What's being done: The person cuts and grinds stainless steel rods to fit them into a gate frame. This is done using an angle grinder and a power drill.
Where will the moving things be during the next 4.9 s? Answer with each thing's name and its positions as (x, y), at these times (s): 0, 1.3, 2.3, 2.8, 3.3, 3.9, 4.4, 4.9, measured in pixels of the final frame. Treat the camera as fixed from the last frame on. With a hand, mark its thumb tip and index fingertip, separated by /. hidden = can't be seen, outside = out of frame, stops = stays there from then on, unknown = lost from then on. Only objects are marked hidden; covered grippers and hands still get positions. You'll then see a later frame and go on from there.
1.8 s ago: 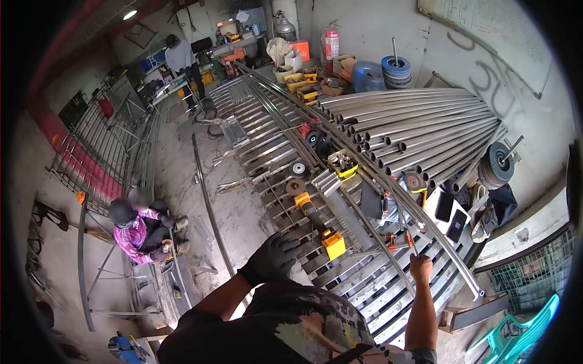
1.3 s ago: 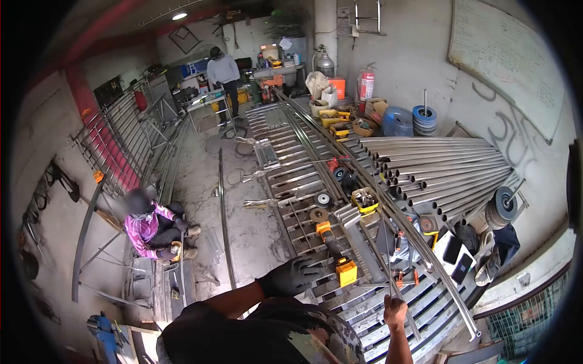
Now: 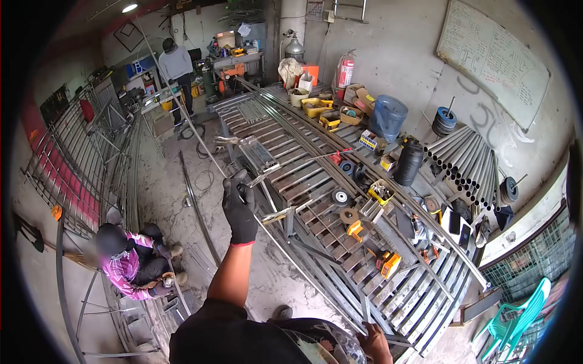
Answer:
long thin steel rod: (258, 221) (466, 283) (424, 360) (420, 334) (421, 345) (388, 314) (361, 310) (365, 281)
left hand: (226, 181)/(244, 173) (341, 287)/(345, 279) (379, 306)/(384, 294) (414, 315)/(417, 308) (414, 329)/(416, 325) (382, 309)/(389, 296) (293, 282)/(281, 275) (299, 256)/(300, 249)
right hand: (357, 335)/(363, 325) (385, 354)/(402, 325) outside/(435, 362) outside outside (423, 362)/(424, 357) (412, 325)/(415, 320) (361, 302)/(367, 291)

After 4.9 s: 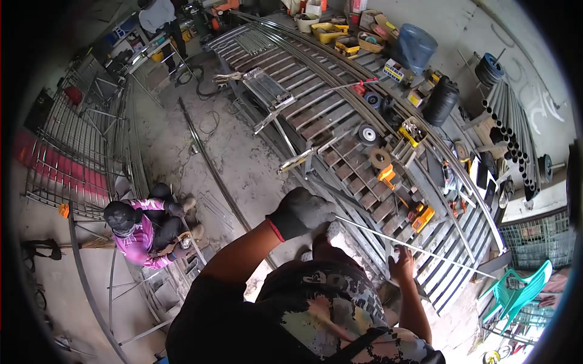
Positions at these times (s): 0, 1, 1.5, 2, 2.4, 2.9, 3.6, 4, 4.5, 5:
long thin steel rod: (401, 243) (429, 187) (411, 198) (419, 221) (416, 222) (415, 224) (420, 228) (424, 232) (424, 234) (419, 217)
orange and black cordless angle grinder: (401, 191) (398, 200) (351, 229) (350, 248) (354, 250) (352, 249) (352, 243) (352, 243) (351, 241) (355, 253)
left hand: (330, 220)/(331, 209) (371, 157)/(368, 152) (371, 173)/(371, 171) (382, 201)/(378, 194) (383, 207)/(379, 202) (383, 209)/(378, 200) (389, 208)/(381, 212) (386, 212)/(379, 209) (383, 215)/(378, 203) (386, 196)/(384, 188)
right hand: (391, 260)/(398, 247) (389, 194)/(397, 183) (343, 233)/(355, 223) (366, 240)/(347, 242) (372, 240)/(348, 239) (358, 242)/(341, 237) (365, 231)/(347, 232) (367, 232)/(349, 229) (366, 231)/(349, 229) (377, 249)/(356, 238)

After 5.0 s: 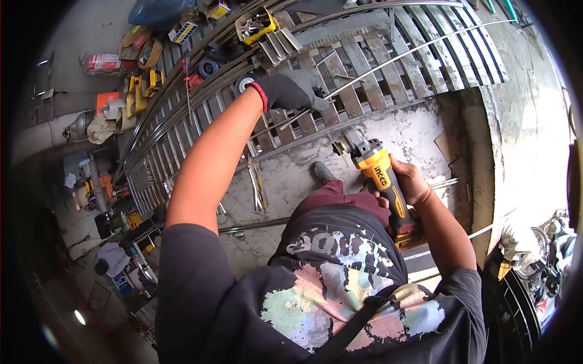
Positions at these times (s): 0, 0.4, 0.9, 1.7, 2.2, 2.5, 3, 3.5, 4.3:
long thin steel rod: (373, 70) (390, 62) (404, 62) (396, 69) (413, 62) stops
orange and black cordless angle grinder: (383, 182) (432, 184) (415, 194) (394, 201) (429, 205) (451, 192) (468, 168) (474, 170) (457, 166)
short steel rod piece: (322, 62) (322, 62) (322, 62) (322, 62) (322, 62) (340, 68) (336, 64) (325, 57) (290, 82)
left hand: (325, 106)/(315, 100) (279, 117)/(279, 115) (278, 115)/(276, 116) (278, 108)/(274, 106) (343, 72)/(340, 72) (338, 69)/(331, 66) (346, 61)/(321, 51) (320, 57)/(314, 62) (298, 84)/(298, 86)
right hand: (393, 151)/(365, 172) (448, 175)/(416, 171) (402, 213)/(406, 182) (380, 219)/(386, 193) (412, 219)/(421, 200) (440, 204)/(445, 188) (461, 177)/(461, 164) (468, 182)/(467, 169) (449, 174)/(451, 173)

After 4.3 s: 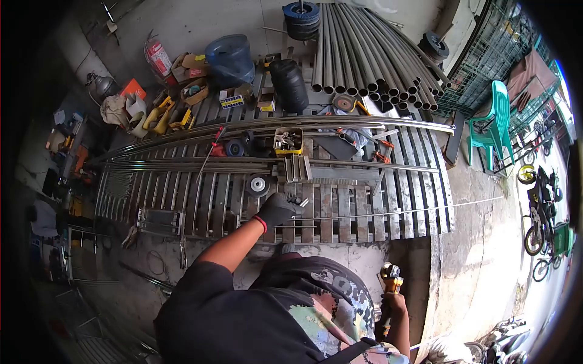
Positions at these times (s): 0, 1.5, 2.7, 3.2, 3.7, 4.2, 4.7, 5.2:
long thin steel rod: (369, 215) (369, 215) (373, 215) (340, 219) (346, 219) (342, 225) (343, 224) (347, 225)
orange and black cordless angle grinder: (392, 291) (375, 299) (364, 299) (373, 293) (373, 292) (376, 285) (379, 289) (417, 261)
short steel rod piece: (299, 205) (274, 225) (292, 220) (275, 221) (278, 219) (278, 228) stops
left hand: (303, 208)/(301, 209) (301, 229)/(303, 216) (299, 221)/(300, 217) (298, 220)/(293, 218) (305, 218)/(299, 215) (300, 230)/(297, 226) (293, 227)/(299, 219) (290, 229)/(275, 201)
right hand: (383, 296)/(385, 296) (361, 311)/(360, 309) (354, 305)/(358, 309) (363, 303)/(367, 304) (364, 300)/(366, 303) (365, 295)/(369, 296) (371, 297)/(372, 298) (431, 257)/(415, 252)

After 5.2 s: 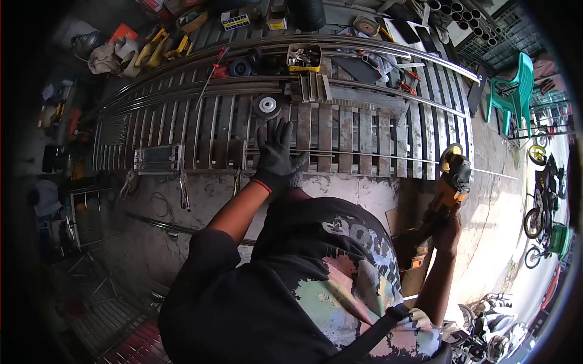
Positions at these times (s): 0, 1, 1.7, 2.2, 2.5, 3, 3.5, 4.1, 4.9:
long thin steel rod: (372, 155) (341, 174) (341, 174) (341, 174) (341, 174) (342, 153) (345, 150) (348, 147) (362, 144)
orange and black cordless angle grinder: (444, 207) (401, 204) (408, 262) (395, 283) (402, 256) (388, 241) (376, 217) (352, 201) (353, 201)
left hand: (307, 155)/(289, 122) (373, 257)/(381, 208) (353, 280)/(375, 265) (337, 292)/(360, 286) (344, 283)/(359, 271) (316, 158)/(314, 146) (312, 153)/(313, 148) stops
right hand: (460, 206)/(442, 198) (446, 205)/(393, 160) (447, 283)/(424, 226) (443, 299)/(416, 249) (411, 242)/(428, 235) (402, 219)/(406, 216) (383, 193)/(381, 192) (353, 179)/(348, 188) (350, 176)/(348, 188)

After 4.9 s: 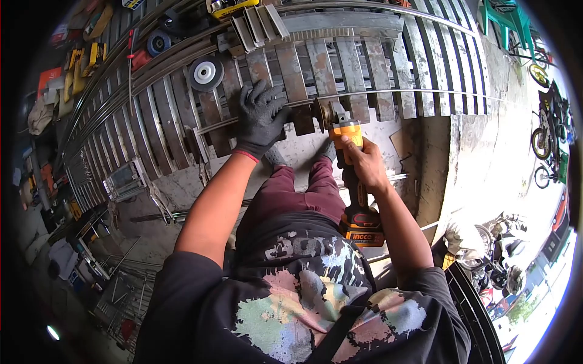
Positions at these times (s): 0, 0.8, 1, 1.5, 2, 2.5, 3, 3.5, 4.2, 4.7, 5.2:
long thin steel rod: (351, 94) (345, 94) (341, 94) stops

